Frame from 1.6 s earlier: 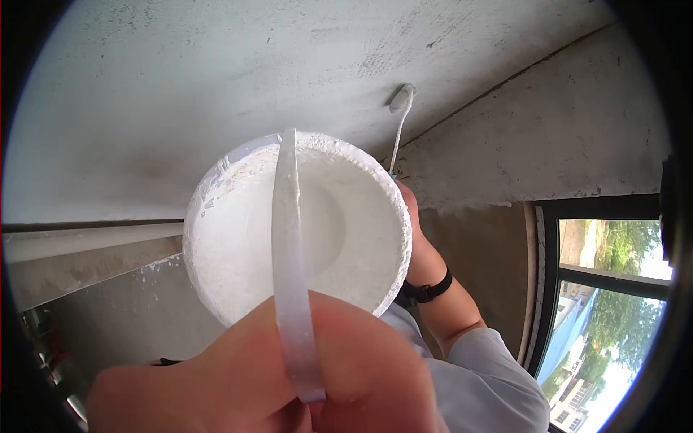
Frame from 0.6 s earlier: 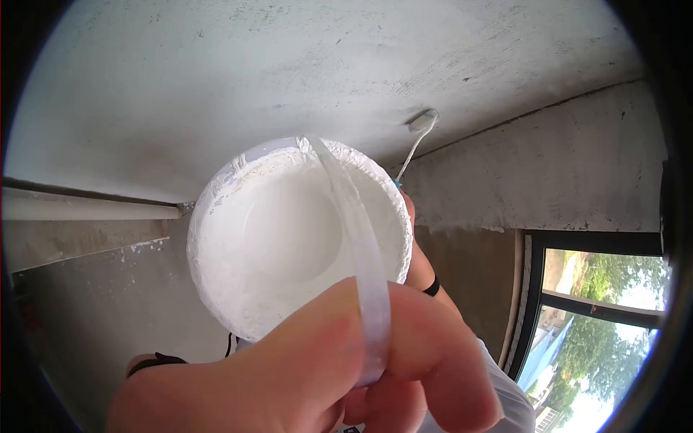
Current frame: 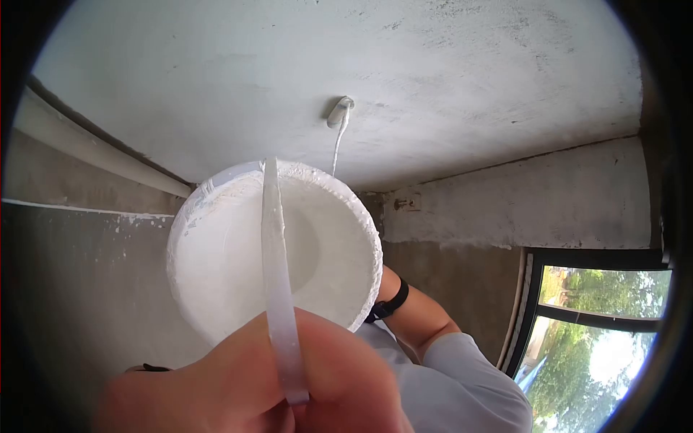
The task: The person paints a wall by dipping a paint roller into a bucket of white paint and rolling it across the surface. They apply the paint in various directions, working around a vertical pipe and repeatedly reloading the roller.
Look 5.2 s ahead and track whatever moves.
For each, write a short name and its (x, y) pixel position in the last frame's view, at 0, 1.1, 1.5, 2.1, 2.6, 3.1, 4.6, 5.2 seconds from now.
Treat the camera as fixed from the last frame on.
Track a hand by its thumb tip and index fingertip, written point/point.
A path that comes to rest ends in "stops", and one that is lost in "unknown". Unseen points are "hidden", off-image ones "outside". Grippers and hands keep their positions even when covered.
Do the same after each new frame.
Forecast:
white plastic paint bucket: (275, 251) (499, 202) (379, 193) (225, 264) (198, 307) (206, 329) (252, 256) (219, 296)
small paint roller with blue handle: (337, 155) (464, 178) (505, 181) (456, 178) (362, 175) (270, 166) (451, 190) (409, 176)
left hand: outside/(268, 421) (489, 187)/(488, 210) (360, 167)/(360, 181) (210, 249)/(211, 253) (186, 300)/(187, 303) (211, 329)/(202, 322) (256, 266)/(238, 249) (230, 304)/(219, 293)
right hand: (314, 210)/(307, 210) (444, 194)/(445, 205) (490, 189)/(489, 196) (436, 195)/(438, 201) (344, 211)/(351, 221) (268, 204)/(281, 212) (436, 202)/(440, 209) (399, 210)/(410, 222)

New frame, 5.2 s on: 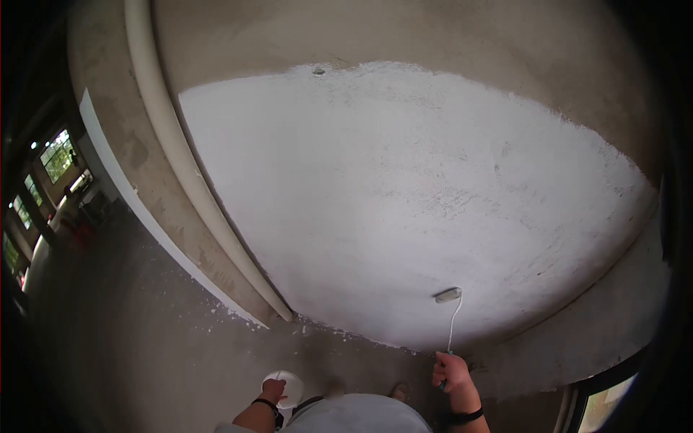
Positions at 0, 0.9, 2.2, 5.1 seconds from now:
white plastic paint bucket: (284, 389) (274, 419) (298, 407) (297, 390)
small paint roller with blue handle: (452, 329) (403, 302) (440, 310) (446, 324)
left hand: (289, 397)/(285, 387) (282, 422)/(271, 412) (305, 413)/(296, 404) (297, 402)/(291, 390)
right hand: (440, 354)/(446, 363) (403, 330)/(415, 338) (445, 339)/(452, 344) (450, 351)/(455, 355)

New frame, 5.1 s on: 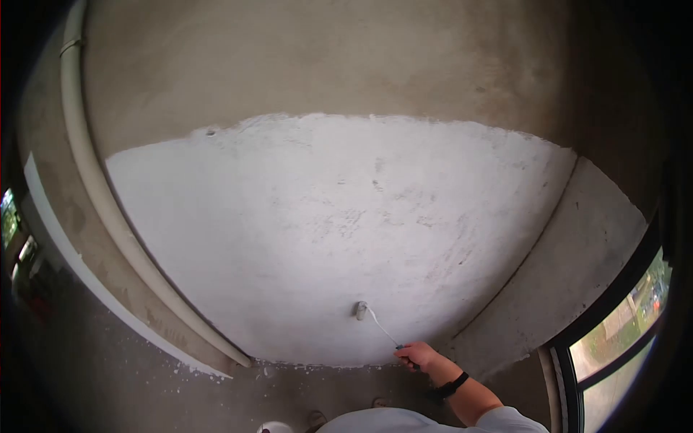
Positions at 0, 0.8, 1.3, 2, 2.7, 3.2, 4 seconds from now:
white plastic paint bucket: (275, 428) outside outside (269, 424) (248, 423) (234, 417) (229, 396)
small paint roller with blue handle: (384, 331) (300, 327) (343, 328) (419, 330) (343, 327) (328, 331) (333, 332)
left hand: outside/(270, 429) outside outside (251, 424)/(254, 420) (240, 414)/(243, 415) (230, 408)/(234, 409) (224, 390)/(229, 394)
right hand: (397, 354)/(404, 357) (313, 349)/(319, 351) (360, 348)/(366, 350) (433, 346)/(437, 352) (360, 345)/(366, 350) (341, 346)/(347, 353) (346, 351)/(349, 358)

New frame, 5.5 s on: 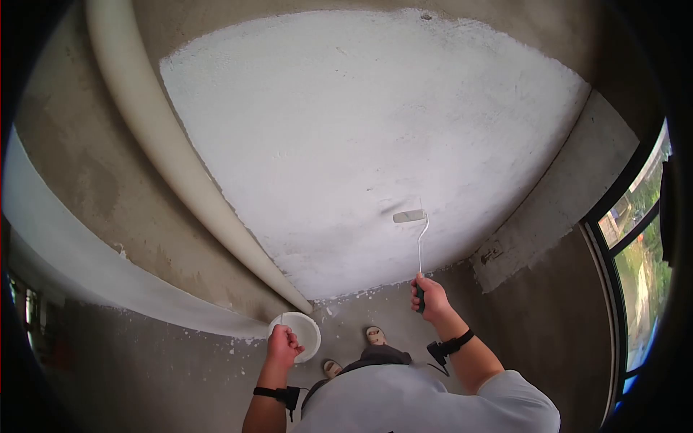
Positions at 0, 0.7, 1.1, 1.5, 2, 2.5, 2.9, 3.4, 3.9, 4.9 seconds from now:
white plastic paint bucket: (296, 337) (304, 324) (307, 321) (309, 316) (303, 320) (311, 316) (311, 315) (313, 313) (311, 318) (305, 322)
small paint roller with blue handle: (420, 253) (419, 231) (419, 221) (413, 207) (403, 223) (387, 242) (356, 268) (344, 280) (342, 288) (344, 304)
left hand: (289, 328)/(290, 332) (293, 320)/(293, 323) (298, 312)/(298, 316) (300, 309)/(300, 314) (296, 308)/(297, 309) (305, 308)/(302, 309) (308, 299)/(309, 303) (297, 291)/(308, 303) (307, 304)/(307, 310) (306, 307)/(307, 313)
right hand: (422, 275)/(418, 285) (421, 255)/(418, 267) (422, 249)/(418, 261) (415, 237)/(409, 250) (408, 250)/(405, 262) (398, 271)/(398, 282) (381, 290)/(389, 291) (382, 291)/(385, 284) (382, 296)/(383, 290) (380, 308)/(382, 304)

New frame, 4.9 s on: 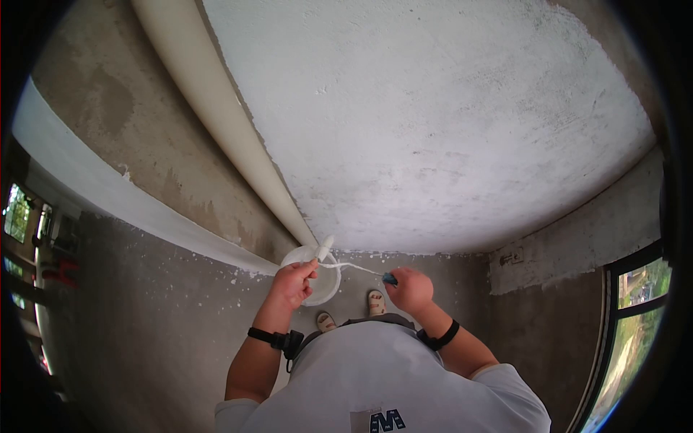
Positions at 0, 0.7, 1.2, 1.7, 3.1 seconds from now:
small paint roller with blue handle: (356, 267) (395, 242) (403, 255) (359, 273) (347, 271)
left hand: (316, 261)/(315, 267) (307, 259)/(310, 269) (302, 262)/(305, 270) (302, 260)/(302, 269) (299, 258)/(296, 264)
right hand: (391, 282)/(395, 278) (414, 273)/(417, 275) (423, 281)/(428, 283) (384, 291)/(395, 301) (369, 287)/(380, 290)

